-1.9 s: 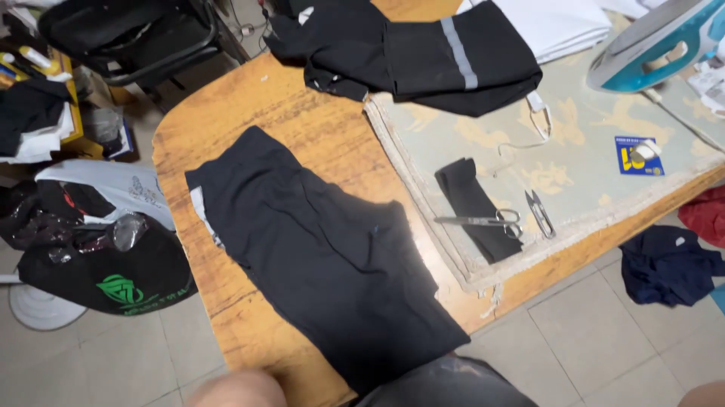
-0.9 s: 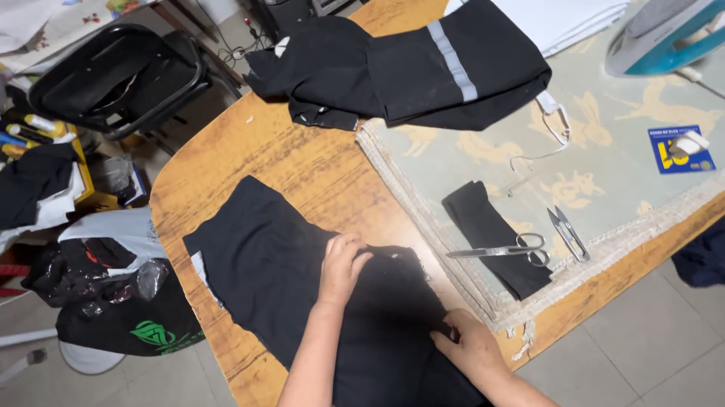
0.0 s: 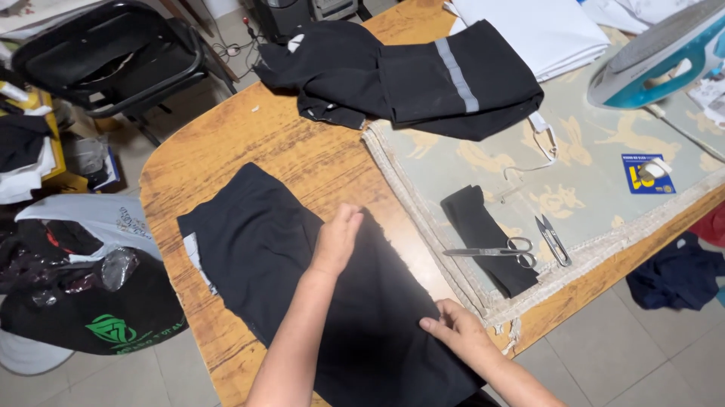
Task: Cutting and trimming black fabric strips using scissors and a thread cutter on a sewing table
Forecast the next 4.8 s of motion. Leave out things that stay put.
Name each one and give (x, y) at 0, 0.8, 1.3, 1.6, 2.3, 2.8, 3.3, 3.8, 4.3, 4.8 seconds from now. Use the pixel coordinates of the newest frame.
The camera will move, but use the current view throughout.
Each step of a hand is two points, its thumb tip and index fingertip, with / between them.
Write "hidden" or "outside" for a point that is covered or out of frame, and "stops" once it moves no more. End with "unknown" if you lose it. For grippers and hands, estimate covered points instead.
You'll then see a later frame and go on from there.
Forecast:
black cut-off trousers: (317, 288) (319, 305) (321, 285) (312, 277) (273, 304) (282, 304) stops
metal scissors: (496, 251) (496, 251) (496, 251) (496, 251) (496, 251) (496, 251) (496, 251) (489, 251) (556, 237) (541, 299)
black fabric strip: (487, 237) (487, 237) (487, 237) (487, 237) (487, 237) (487, 237) (487, 237) (487, 237) (487, 237) (500, 268)
left hand: (359, 217)/(357, 217) (341, 226)/(328, 225) (391, 226)/(395, 223) (388, 211)/(384, 209) (251, 209)/(234, 221) (329, 274)/(318, 244) (349, 282)/(333, 254) (381, 297)/(357, 259) (426, 332)/(395, 298) (485, 327)/(468, 286)
right hand: (422, 327)/(438, 326) (417, 313)/(419, 305) (438, 322)/(435, 295) (381, 262)/(364, 242) (299, 267)/(315, 221) (348, 263)/(338, 238) (379, 305)/(366, 282) (485, 274)/(480, 252) (552, 248)/(536, 248) (529, 301)/(521, 290)

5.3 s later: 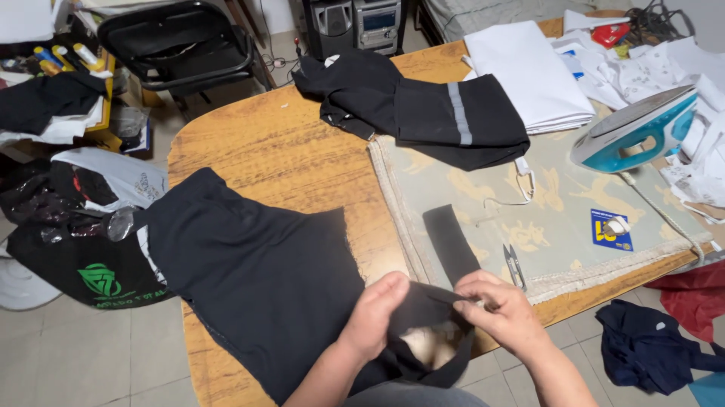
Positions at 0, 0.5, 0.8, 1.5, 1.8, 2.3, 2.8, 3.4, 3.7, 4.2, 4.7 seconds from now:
metal scissors: (485, 303) (505, 302) (491, 303) (451, 303) (458, 306) (470, 311) (468, 347) (444, 323) (441, 323) (439, 323) (444, 320)
black fabric strip: (431, 311) (423, 314) (439, 321) (425, 334) (391, 341) (422, 328) (398, 312) (407, 296) (402, 294) (408, 294) (417, 298)
left hand: (410, 283)/(412, 297) (380, 288)/(379, 301) (430, 332)/(429, 308) (410, 338)/(428, 335) (380, 328)/(383, 345) (350, 331)/(361, 330) (386, 305)/(391, 286) (395, 305)/(398, 274) (395, 304)/(405, 290) (399, 305)/(403, 288) (408, 315)/(404, 285)
right hand: (460, 304)/(454, 299) (462, 303)/(454, 296) (449, 302)/(442, 298) (421, 312)/(417, 297) (390, 336)/(389, 323) (454, 281)/(457, 297) (458, 293)/(438, 312) (421, 319)/(428, 336) (418, 323)/(427, 336) (414, 322)/(424, 337) (415, 313)/(427, 336)

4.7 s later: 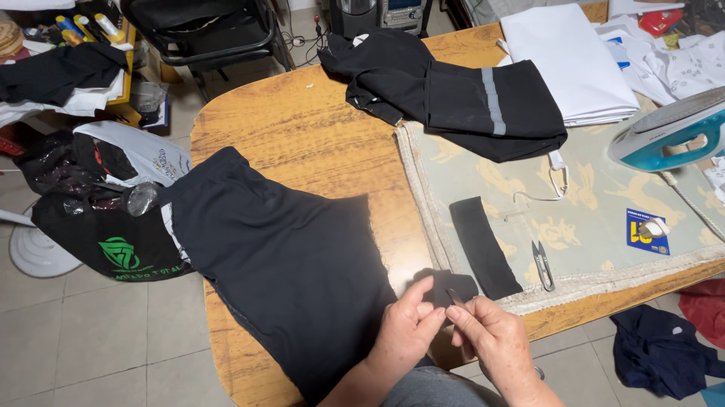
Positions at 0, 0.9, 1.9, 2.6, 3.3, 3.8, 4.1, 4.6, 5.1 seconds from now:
metal scissors: (473, 317) (474, 310) (472, 312) (471, 316) (470, 316) (480, 307) (472, 308) (473, 310) (478, 301)
black fabric strip: (446, 293) (436, 283) (428, 281) (423, 275) (418, 281) (435, 286) (431, 283) (424, 283) (441, 286)
left hand: (440, 311)/(435, 279) (442, 315)/(427, 286) (438, 314)/(410, 256) (435, 309)/(411, 265) (433, 311)/(388, 257) (446, 327)/(405, 267) (445, 326)/(429, 263) (444, 312)/(405, 308) (450, 332)/(423, 266)
right hand: (449, 309)/(461, 334) (450, 312)/(457, 312) (454, 312)/(461, 312) (455, 314)/(462, 327) (452, 312)/(461, 316) (457, 309)/(462, 310) (451, 310)/(461, 312) (451, 313)/(457, 312) (459, 301)/(466, 302)

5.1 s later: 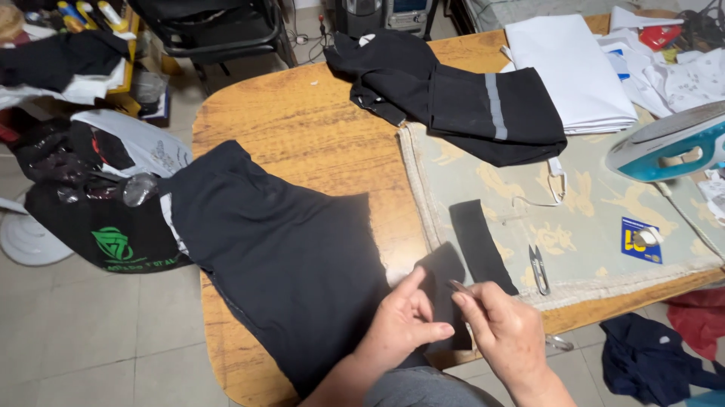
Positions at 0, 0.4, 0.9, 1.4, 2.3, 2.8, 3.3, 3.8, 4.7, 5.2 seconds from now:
metal scissors: (480, 301) (473, 306) (478, 307) (473, 309) (477, 305) (475, 306) (474, 307) (474, 306) (469, 310) (470, 311)
black fabric strip: (444, 285) (439, 290) (426, 275) (441, 289) (440, 287) (420, 265) (424, 273) (418, 266) (426, 282) (420, 275)
left hand: (451, 330)/(427, 265) (439, 300)/(436, 306) (449, 321)/(417, 287) (439, 306)/(451, 287) (449, 325)/(451, 290) (444, 308)/(435, 278) (444, 314)/(436, 281) (440, 307)/(429, 272) (434, 307)/(434, 277) (441, 312)/(417, 297)
right hand: (462, 300)/(468, 301) (455, 308)/(463, 311) (459, 307)/(463, 307) (452, 310)/(461, 314) (456, 303)/(463, 308) (455, 306)/(460, 309) (453, 307)/(459, 311) (451, 307)/(460, 314) (450, 308)/(460, 312) (448, 315)/(455, 316)

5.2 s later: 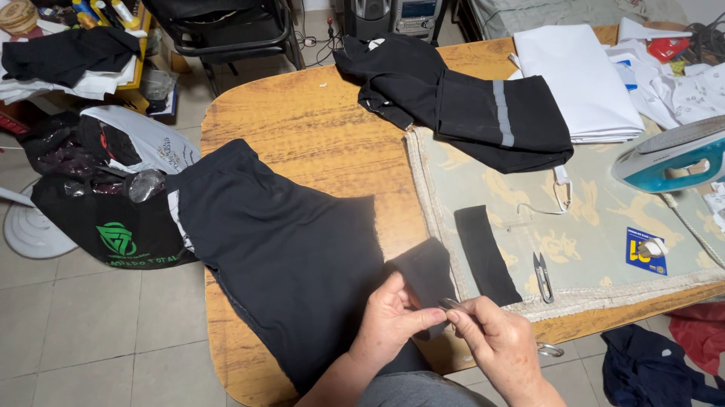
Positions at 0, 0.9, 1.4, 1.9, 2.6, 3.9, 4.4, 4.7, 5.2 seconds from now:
black fabric strip: (425, 278) (429, 284) (428, 282) (435, 281) (437, 286) (432, 280) (436, 286) stops
left hand: (445, 316)/(421, 301) (448, 324)/(435, 292) (445, 321)/(430, 291) (455, 328)/(425, 306) (439, 309)/(441, 303) (450, 313)/(445, 291) (450, 322)/(442, 296) (444, 311)/(419, 313) (452, 323)/(431, 315)

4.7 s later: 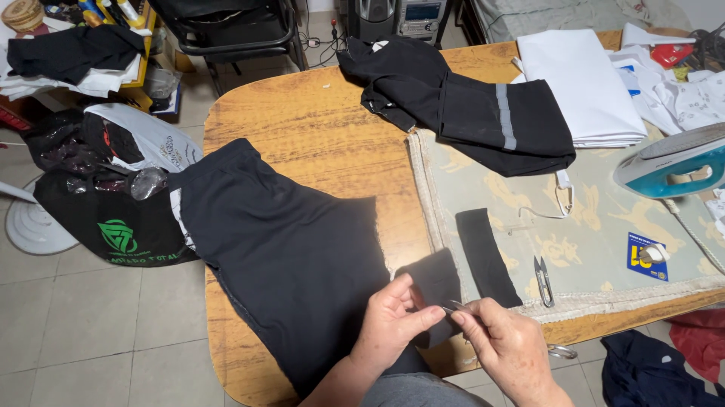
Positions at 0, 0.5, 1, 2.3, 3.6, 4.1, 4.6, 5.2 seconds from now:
black fabric strip: (435, 287) (437, 292) (438, 282) (439, 289) (438, 308) (442, 296) (440, 282) (443, 292)
left hand: (445, 312)/(420, 314) (453, 324)/(432, 316) (446, 316)/(442, 296) (446, 314)/(437, 310) (446, 318)/(423, 334) (442, 303)/(450, 301) (450, 315)/(427, 307) (456, 329)/(418, 314)

